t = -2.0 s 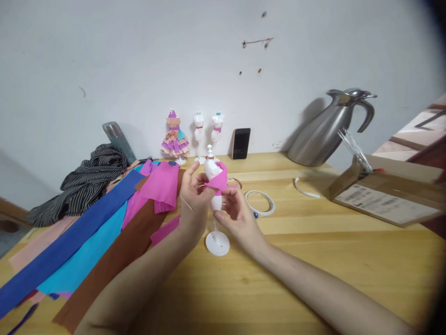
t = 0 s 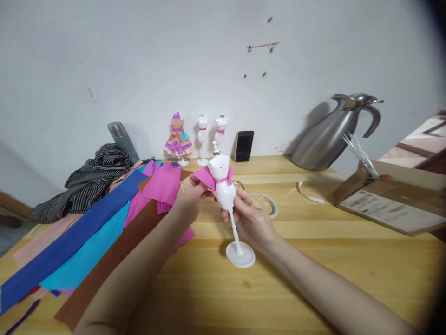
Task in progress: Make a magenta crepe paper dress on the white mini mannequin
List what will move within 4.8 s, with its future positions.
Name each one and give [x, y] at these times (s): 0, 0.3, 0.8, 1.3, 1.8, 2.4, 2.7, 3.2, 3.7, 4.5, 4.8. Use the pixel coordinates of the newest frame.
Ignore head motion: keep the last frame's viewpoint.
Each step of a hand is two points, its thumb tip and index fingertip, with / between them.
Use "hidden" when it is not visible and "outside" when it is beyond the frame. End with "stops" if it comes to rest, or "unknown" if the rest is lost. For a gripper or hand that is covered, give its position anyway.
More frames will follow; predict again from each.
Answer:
left hand: [219, 179]/[213, 179] [216, 178]/[212, 179] [219, 178]/[210, 173] [215, 177]/[200, 162] [202, 180]/[198, 162] [202, 174]/[203, 171] [203, 172]/[191, 160] [212, 180]/[215, 182] [208, 180]/[211, 180] [195, 174]/[208, 179] [199, 177]/[204, 183]
right hand: [232, 197]/[222, 190] [232, 196]/[223, 189] [231, 199]/[221, 191] [229, 200]/[219, 190] [232, 199]/[223, 199] [229, 199]/[221, 200] [231, 198]/[221, 192] [230, 197]/[221, 192] [228, 196]/[219, 190] [232, 192]/[227, 188] [234, 190]/[226, 195]

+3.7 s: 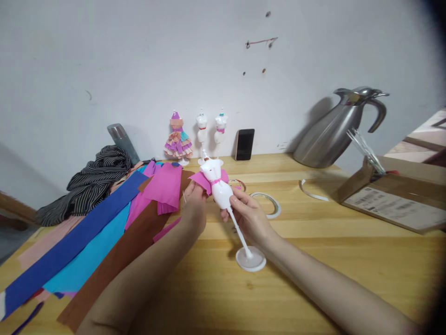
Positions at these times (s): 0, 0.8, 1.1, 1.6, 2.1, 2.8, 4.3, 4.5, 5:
white mini mannequin with magenta crepe paper bodice: [222, 194] [226, 192] [231, 192] [229, 189] [229, 191] [227, 194] [225, 194] [225, 194] [230, 194]
left hand: [208, 180]/[211, 180] [194, 175]/[208, 179] [198, 178]/[203, 184] [211, 180]/[209, 183] [219, 182]/[217, 186] [218, 183]/[213, 187] [218, 183]/[219, 188] [218, 183]/[219, 187] [222, 184]/[225, 186]
right hand: [228, 196]/[219, 190] [232, 192]/[228, 188] [235, 190]/[226, 195] [233, 189]/[227, 188] [233, 192]/[225, 192] [231, 196]/[224, 196] [224, 204]/[223, 191] [223, 206]/[226, 192] [225, 207]/[235, 192]

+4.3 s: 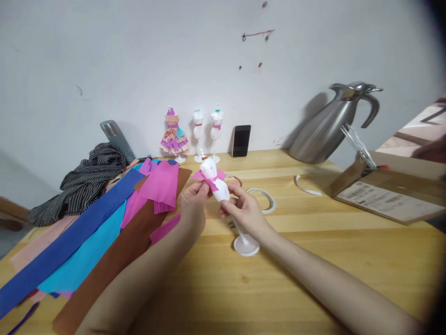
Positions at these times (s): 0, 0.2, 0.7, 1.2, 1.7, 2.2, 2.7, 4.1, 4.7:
white mini mannequin with magenta crepe paper bodice: [220, 191] [221, 191] [225, 191] [224, 190] [225, 195] [225, 194] [226, 193] [217, 189] [209, 181]
left hand: [214, 181]/[214, 186] [213, 181]/[215, 184] [217, 181]/[220, 183] [227, 193]/[225, 186] [224, 192]/[229, 188] [224, 192]/[229, 188] [224, 189]/[227, 177] unknown
right hand: [219, 201]/[219, 188] [219, 203]/[222, 189] [220, 204]/[230, 188] [218, 204]/[229, 189] [256, 168]/[240, 183] [246, 179]/[250, 187] [243, 181]/[246, 185] [216, 210]/[218, 187] [245, 223]/[241, 222]

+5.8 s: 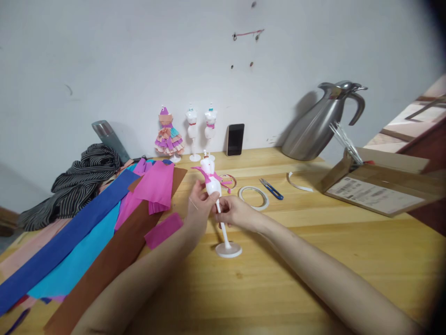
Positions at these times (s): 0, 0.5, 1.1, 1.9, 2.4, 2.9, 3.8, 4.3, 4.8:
white mini mannequin with magenta crepe paper bodice: [213, 188] [231, 200] [229, 214] [225, 213] [224, 219] [221, 222] [225, 184] [219, 185] [217, 189]
left hand: [219, 192]/[210, 181] [226, 261]/[208, 257] [202, 192]/[200, 200] [199, 184]/[206, 197] [200, 184]/[206, 198] [205, 205]/[208, 205] [190, 170]/[206, 177] [201, 185]/[206, 169] [203, 173]/[201, 171]
right hand: [216, 220]/[218, 215] [254, 214]/[252, 219] [257, 223]/[255, 231] [251, 220]/[251, 227] [253, 224]/[251, 233] [248, 231]/[247, 234] [241, 198]/[242, 203] [217, 203]/[213, 204] [213, 207]/[209, 206]

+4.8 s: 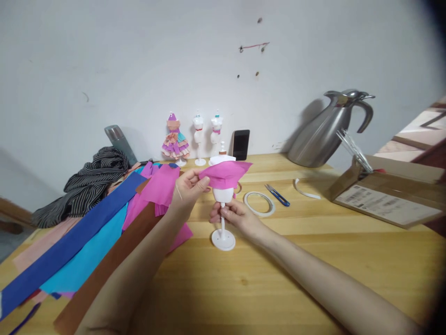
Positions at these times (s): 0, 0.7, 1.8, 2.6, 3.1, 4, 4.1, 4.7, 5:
white mini mannequin with magenta crepe paper bodice: [224, 193] [221, 198] [221, 204] [223, 191] [223, 192] [220, 196] [221, 196] [230, 204] [231, 205]
left hand: [211, 177]/[209, 175] [210, 177]/[208, 184] [215, 183]/[215, 189] [200, 174]/[209, 174] [218, 186]/[214, 185] [216, 181]/[214, 179] [217, 182]/[214, 179] [224, 187]/[224, 192] [224, 187]/[221, 194]
right hand: [220, 210]/[216, 210] [218, 216]/[214, 216] [222, 226]/[215, 231] [219, 210]/[214, 208] [218, 210]/[216, 209] [219, 220]/[216, 215] [225, 218]/[219, 215] [246, 187]/[242, 184] [248, 187]/[246, 186]

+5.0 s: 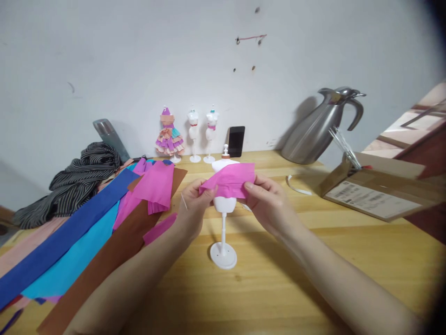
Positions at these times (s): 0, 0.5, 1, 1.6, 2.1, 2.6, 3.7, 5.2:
left hand: [219, 184]/[216, 191] [222, 185]/[218, 184] [221, 183]/[216, 186] [225, 192]/[219, 187] [223, 192]/[222, 190] [223, 189]/[222, 190] [225, 192]/[221, 192] [223, 188]/[215, 193]
right hand: [243, 183]/[241, 183] [243, 183]/[238, 177] [244, 182]/[238, 179] [237, 186]/[233, 179] [235, 188]/[234, 180] [237, 188]/[234, 182] [238, 188]/[237, 183] [234, 190]/[234, 182]

